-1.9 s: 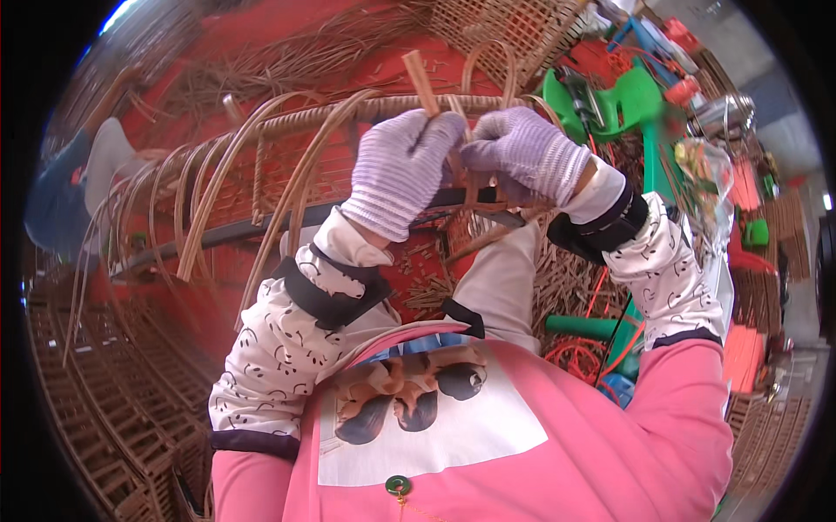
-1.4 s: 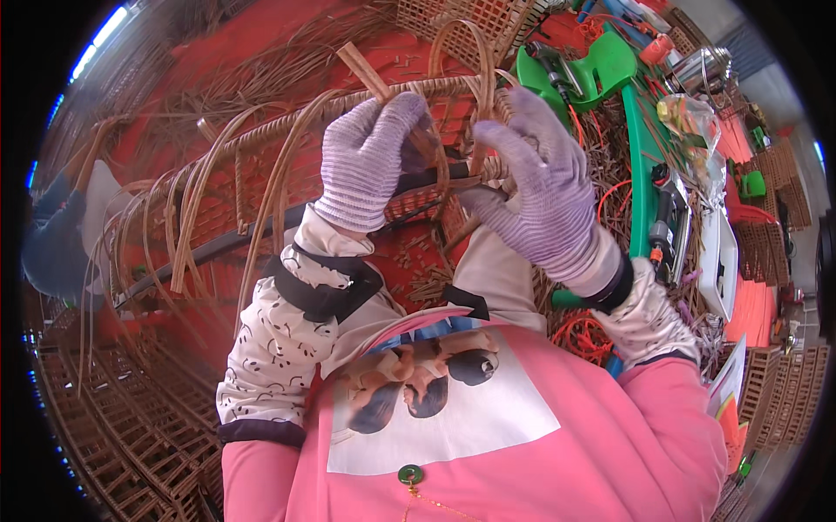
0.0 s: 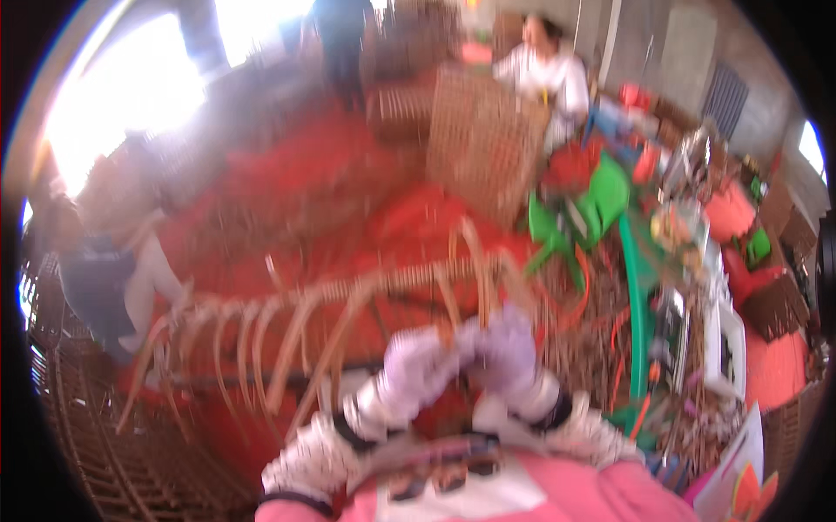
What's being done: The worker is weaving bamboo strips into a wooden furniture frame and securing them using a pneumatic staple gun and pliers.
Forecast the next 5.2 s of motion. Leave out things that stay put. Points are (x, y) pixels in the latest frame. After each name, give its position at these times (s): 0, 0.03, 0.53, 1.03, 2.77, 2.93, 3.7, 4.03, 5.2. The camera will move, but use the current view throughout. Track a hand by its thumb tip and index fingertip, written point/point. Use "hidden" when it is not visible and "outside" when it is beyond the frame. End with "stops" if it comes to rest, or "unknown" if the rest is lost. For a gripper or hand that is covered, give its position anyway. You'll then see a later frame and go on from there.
woven furniture frame with black rails: (346, 333) (341, 331) (321, 343) (311, 339) (305, 343) (308, 346) (357, 324) (374, 329) (358, 326)
tan bamboo weaving strip: (451, 326) (457, 330) (468, 351) (464, 319) (459, 308) (462, 307) (410, 300) (442, 363) (451, 330)
left hand: (462, 351)/(471, 344) (464, 354)/(470, 346) (469, 365)/(474, 348) (468, 348)/(464, 340) (465, 339)/(460, 338) (468, 343)/(464, 340) (428, 312)/(443, 314) (455, 376)/(452, 375) (457, 322)/(441, 328)
right hand: (459, 358)/(449, 334) (459, 357)/(450, 336) (465, 347)/(461, 335) (458, 344)/(470, 304) (469, 304)/(466, 296) (461, 294)/(472, 296) (449, 311)/(459, 308) (468, 348)/(455, 318) (454, 356)/(453, 331)

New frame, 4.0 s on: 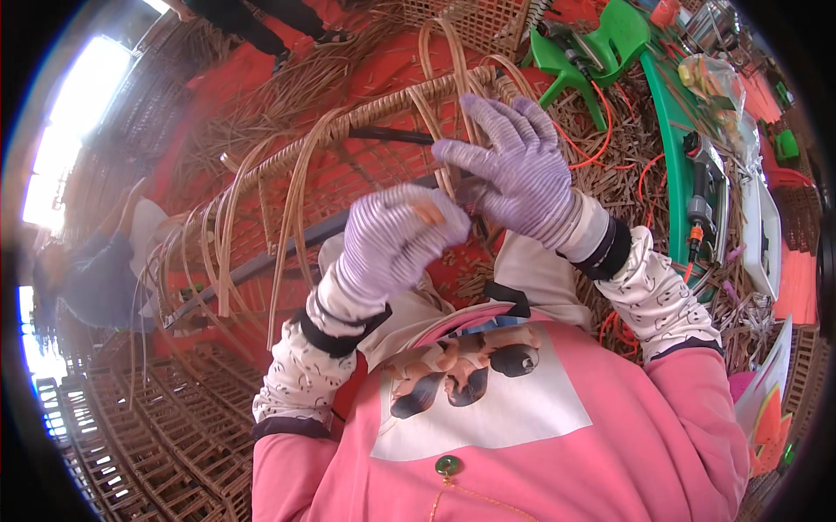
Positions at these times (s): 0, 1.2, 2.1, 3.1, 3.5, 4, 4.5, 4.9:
woven furniture frame with black rails: (340, 183) (327, 186) (337, 196) (338, 189) (339, 185) (407, 159) (383, 186) (359, 211)
gray pneumatic staple gun: (701, 193) (701, 193) (701, 193) (701, 193) (701, 193) (701, 193) (706, 173) (738, 141)
tan bamboo weaving strip: (431, 209) (446, 166) (444, 192) (443, 195) (443, 197) (420, 190) (458, 205) (471, 201)
left hand: (451, 224)/(449, 223) (452, 155)/(435, 166) (428, 239)/(431, 233) (422, 227)/(424, 200) (429, 216)/(424, 196) (396, 200)/(397, 186) (435, 225)/(426, 202) (447, 226)/(434, 202)
right hand: (470, 185)/(444, 147) (454, 199)/(448, 166) (439, 212)/(444, 176) (449, 208)/(451, 181) (443, 214)/(450, 183) (647, 173)/(664, 147) (695, 178)/(701, 179) (747, 199)/(735, 156)

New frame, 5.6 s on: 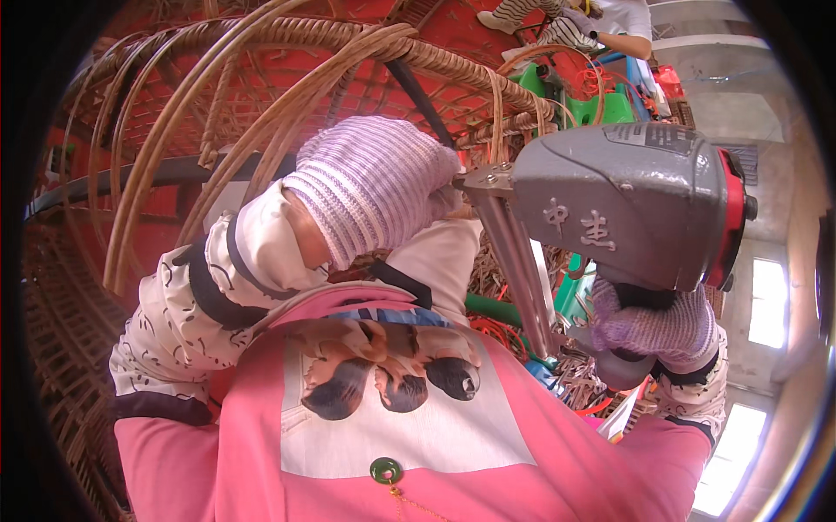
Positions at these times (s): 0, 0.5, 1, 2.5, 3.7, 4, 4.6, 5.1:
woven furniture frame with black rails: (300, 111) (302, 114) (319, 136) (440, 96) (268, 12) (270, 17) (350, 41) (341, 49)
gray pneumatic staple gun: (614, 222) (608, 218) (597, 222) (620, 269) stops
pink-handled pliers: hidden hidden hidden (589, 324) (556, 157) (572, 188) (548, 176) (493, 163)
tan bamboo weaving strip: (496, 130) (497, 135) (504, 158) (508, 106) stops
left hand: (441, 198)/(434, 178) (462, 210)/(451, 185) (440, 229)/(436, 208) (423, 81)/(397, 97) (570, 201)/(569, 143) (568, 211)/(597, 178) (460, 151)/(456, 92) (479, 73)/(463, 90)
right hand: (600, 329)/(590, 276) (600, 330)/(592, 259) (595, 325)/(582, 271) (595, 342)/(592, 341) (655, 204)/(606, 194) (633, 304)/(596, 153) (583, 206)/(605, 165) (525, 191)/(558, 152)

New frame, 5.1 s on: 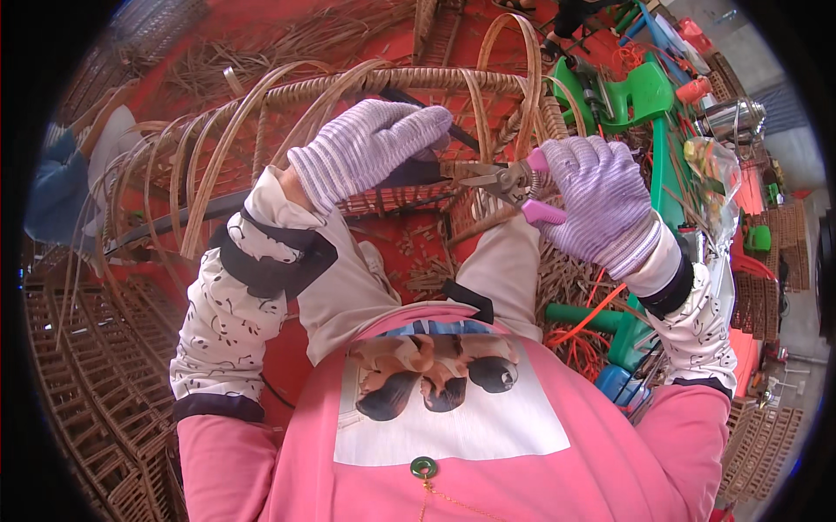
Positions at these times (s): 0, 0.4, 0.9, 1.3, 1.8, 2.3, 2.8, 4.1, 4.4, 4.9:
woven furniture frame with black rails: (333, 144) (329, 147) (326, 146) (324, 148) (344, 137) (337, 140) (375, 132) (359, 145) stops
pink-handled pliers: (517, 183) (501, 181) (488, 174) (496, 177) (516, 194) (531, 191) hidden (693, 332) stops
left hand: (440, 124)/(443, 137) (421, 156)/(451, 120) (442, 123)/(448, 144) (439, 123)/(441, 144) (426, 156)/(444, 152) (424, 152)/(441, 150) (477, 164)/(467, 119) (455, 109)/(438, 124) (391, 92)/(394, 107) (395, 103)/(389, 108)
right hand: (528, 209)/(549, 163) (522, 208)/(539, 160) (518, 196)/(521, 153) (520, 196)/(518, 154) (511, 215)/(525, 170) (533, 218)/(543, 173) (668, 280)/(688, 282) (458, 217)/(433, 244) (440, 250)/(424, 258) (425, 264)/(415, 274)

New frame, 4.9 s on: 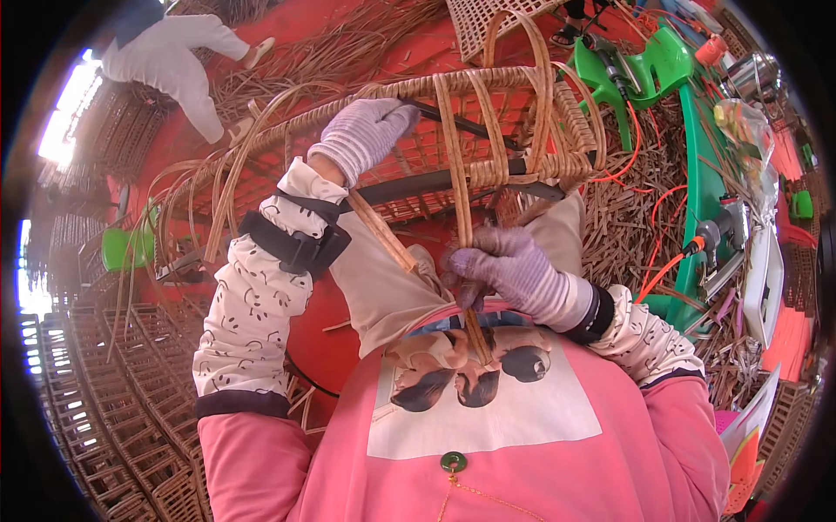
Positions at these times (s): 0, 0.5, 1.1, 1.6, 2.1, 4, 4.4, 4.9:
woven furniture frame with black rails: (385, 157) (389, 152) (333, 151) (375, 158) (321, 166) (370, 157) (371, 155) (374, 148)
tan bamboo weaving strip: (464, 228) (463, 191) (422, 258) (451, 235) (464, 196) (451, 192) (451, 193) (448, 186)
left hand: (410, 110)/(407, 115) (441, 158)/(419, 176) (459, 170)/(463, 164) (435, 218)/(455, 199) (443, 204)/(456, 189) (438, 209)/(411, 145) (441, 219)/(419, 185) (434, 207)/(434, 169)
right hand: (454, 259)/(448, 269) (449, 208)/(443, 212) (432, 187)/(426, 171) (460, 228)/(445, 253) (445, 232)/(443, 247) (437, 223)/(429, 198) (432, 220)/(422, 195) (459, 226)/(435, 196)

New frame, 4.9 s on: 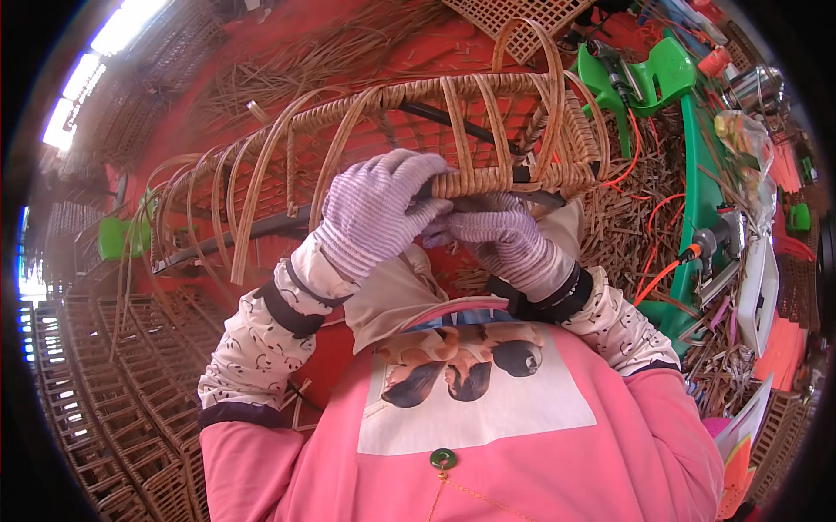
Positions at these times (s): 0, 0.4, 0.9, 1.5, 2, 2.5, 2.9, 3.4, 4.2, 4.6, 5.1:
woven furniture frame with black rails: (379, 144) (379, 144) (358, 164) (352, 170) (362, 167) (371, 163) (366, 166) (370, 168) (378, 162) (381, 156) (458, 132)
tan bamboo weaving strip: (451, 184) (443, 194) (450, 187) (434, 143) (432, 149) (447, 200) (446, 194) (444, 200) (442, 204) (442, 200) (431, 175)
left hand: (436, 205)/(437, 167) (418, 215)/(444, 170) (446, 195)/(449, 183) (445, 147)/(443, 154) (436, 140)/(447, 151) (446, 252)/(447, 233) (431, 257)/(434, 238) (414, 201)/(435, 193) (422, 211)/(426, 192) (426, 224)/(426, 190) (404, 213)/(408, 188)
right hand: (460, 224)/(437, 194) (453, 236)/(435, 223) (467, 151)/(478, 154) (458, 165)/(474, 167) (458, 209)/(456, 156) (457, 205)/(458, 179) (440, 212)/(460, 181) (445, 211)/(469, 189) (448, 218)/(461, 190) (448, 218)/(459, 189) (517, 213)/(526, 188)

